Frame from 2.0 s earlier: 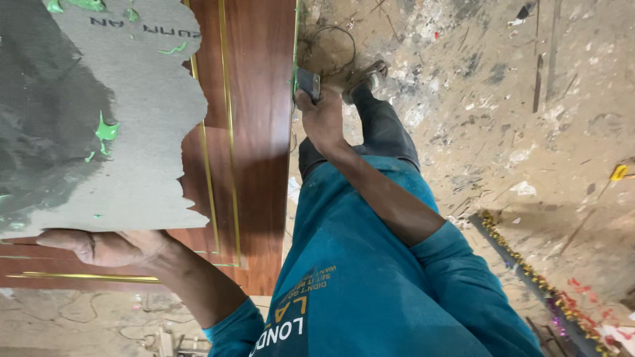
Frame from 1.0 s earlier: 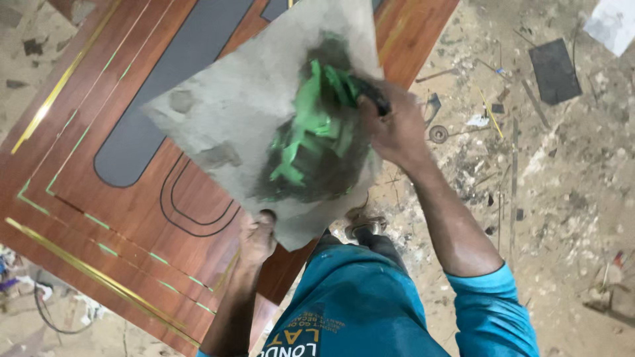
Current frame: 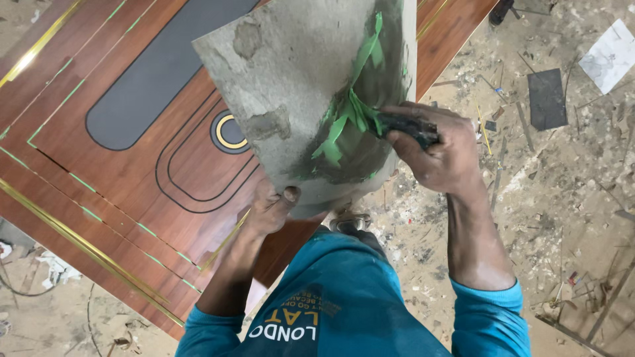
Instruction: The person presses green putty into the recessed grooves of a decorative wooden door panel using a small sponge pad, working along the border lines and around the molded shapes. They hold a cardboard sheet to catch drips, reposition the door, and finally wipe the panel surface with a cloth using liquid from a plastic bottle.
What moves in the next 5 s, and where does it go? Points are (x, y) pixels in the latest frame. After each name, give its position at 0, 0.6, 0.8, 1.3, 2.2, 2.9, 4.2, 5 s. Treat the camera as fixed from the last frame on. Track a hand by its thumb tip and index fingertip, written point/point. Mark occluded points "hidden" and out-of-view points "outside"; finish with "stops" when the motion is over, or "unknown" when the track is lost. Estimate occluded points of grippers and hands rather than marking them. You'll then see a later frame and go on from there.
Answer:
grey cardboard sheet with green putty: (322, 99) (292, 104) (239, 110) (122, 129) (160, 100) (174, 109) (207, 116) (166, 130)
flat metal putty scraper: (399, 124) (311, 187) (331, 255) (358, 261) (275, 226) (309, 226) (288, 239) (290, 239)
left hand: (293, 189)/(297, 193) (267, 198)/(272, 186) (175, 215)/(188, 186) (0, 221)/(44, 210) (58, 204)/(86, 186) (89, 191)/(111, 173) (130, 211)/(122, 217) (68, 198)/(104, 181)
right hand: (391, 134)/(385, 113) (336, 207)/(313, 192) (336, 258)/(329, 245) (356, 270)/(357, 258) (264, 247)/(271, 231) (300, 235)/(300, 233) (287, 248)/(289, 238) (285, 242)/(286, 233)

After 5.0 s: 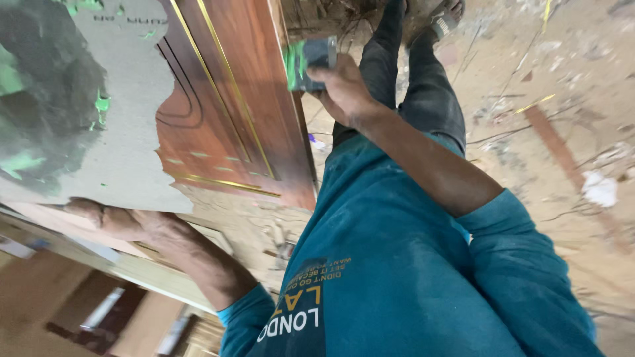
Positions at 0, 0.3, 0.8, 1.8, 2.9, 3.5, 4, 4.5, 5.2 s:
grey cardboard sheet with green putty: (55, 94) (124, 182) (168, 195) (152, 197) (153, 189) (163, 180) (149, 179) (70, 159) outside
flat metal putty scraper: (311, 63) (322, 99) (320, 178) (323, 167) (335, 187) (331, 195) (345, 177) (336, 92) outside
left hand: (72, 203)/(77, 175) (136, 268)/(137, 237) (152, 269)/(148, 245) (150, 274)/(148, 254) (150, 267)/(149, 244) (140, 254)/(145, 234) (140, 264)/(136, 241) (122, 261)/(122, 237) (64, 191)/(42, 151)
right hand: (305, 73)/(302, 61) (337, 116)/(335, 97) (323, 184)/(323, 177) (330, 175)/(327, 170) (337, 192)/(338, 191) (334, 201)/(331, 192) (345, 180)/(345, 175) (351, 110)/(351, 86) outside

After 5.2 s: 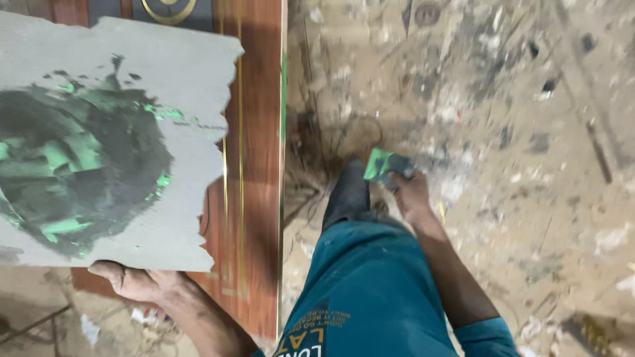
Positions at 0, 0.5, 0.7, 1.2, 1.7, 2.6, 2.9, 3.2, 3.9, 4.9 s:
grey cardboard sheet with green putty: (89, 149) (406, 5) (385, 14) hidden hidden hidden hidden hidden hidden hidden
flat metal putty scraper: (389, 167) (612, 68) outside outside outside hidden hidden hidden hidden hidden
left hand: (93, 271)/(100, 238) (337, 64)/(344, 58) (348, 47)/(350, 48) (349, 64)/(348, 66) outside outside outside outside outside outside
right hand: (392, 176)/(394, 167) (623, 69)/(616, 61) outside outside outside outside outside outside outside outside

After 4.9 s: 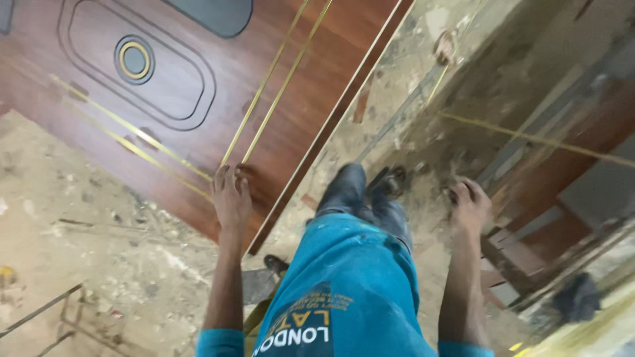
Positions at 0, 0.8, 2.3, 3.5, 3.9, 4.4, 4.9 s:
left hand: (245, 179)/(234, 165) (297, 49)/(280, 36) (306, 20)/(295, 12) (294, 20)/(285, 10) (300, 20)/(285, 9) (305, 18)/(287, 6) (306, 20)/outside
right hand: (460, 187)/(460, 180) outside outside outside outside outside outside

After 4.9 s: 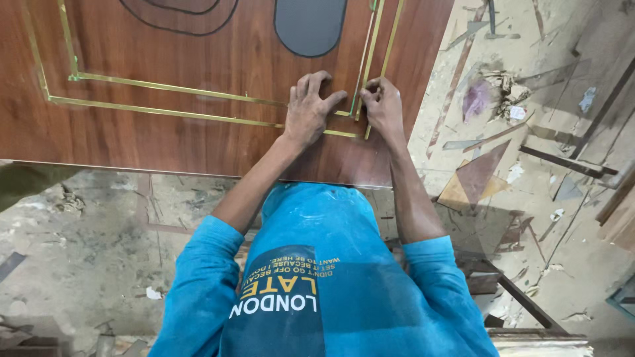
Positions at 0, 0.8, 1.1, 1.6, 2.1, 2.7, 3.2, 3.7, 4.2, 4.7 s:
long gold trim strip: (373, 45) (368, 51) (367, 52) (364, 57) (362, 52) (369, 86) stops
short gold trim strip: (203, 116) (203, 116) (203, 116) (203, 116) (203, 116) (203, 116) (187, 112) (189, 110) (197, 111) (197, 121)
left hand: (326, 106)/(342, 93) (337, 113)/(342, 100) (337, 115)/(341, 103) (337, 115)/(356, 108) (338, 118)/(352, 108) (152, 82)/(132, 77) (132, 75)/(90, 72) (131, 74)/(95, 71) (96, 94)/(43, 89) (69, 106)/(41, 114)
right hand: (360, 86)/(367, 84) (362, 84)/(375, 82) (361, 87)/(377, 88) (357, 87)/(372, 88) (355, 85)/(370, 87) (352, 103)/(366, 95) (362, 112)/(372, 102) (360, 111)/(370, 101) (371, 123)/(377, 113) (364, 146)/(370, 143)

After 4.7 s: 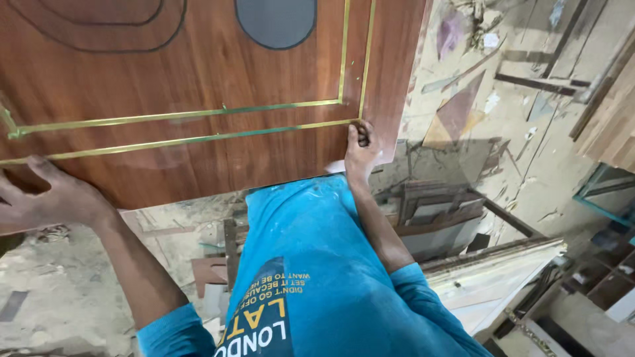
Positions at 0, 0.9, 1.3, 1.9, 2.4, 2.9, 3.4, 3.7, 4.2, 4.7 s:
short gold trim strip: (179, 142) (198, 132) (188, 116) (200, 129) (207, 134) (199, 133) (197, 135) (186, 129) (189, 100) (186, 112)
left hand: (29, 155)/(1, 170) (88, 150)/(35, 159) (339, 126)/(340, 98) (336, 135)/(337, 116) (341, 125)/(344, 106) (329, 119)/(329, 108) (341, 127)/(339, 118) (343, 122)/(341, 119) (343, 107)/(337, 104) (159, 144)/(111, 125)
right hand: (351, 122)/(356, 117) (353, 120)/(358, 112) (344, 100)/(351, 94) (345, 106)/(355, 107) (347, 106)/(363, 103) (349, 104)/(366, 101) (346, 106)/(365, 106) (343, 96)/(359, 96) (343, 85)/(358, 79) (345, 91)/(362, 86)

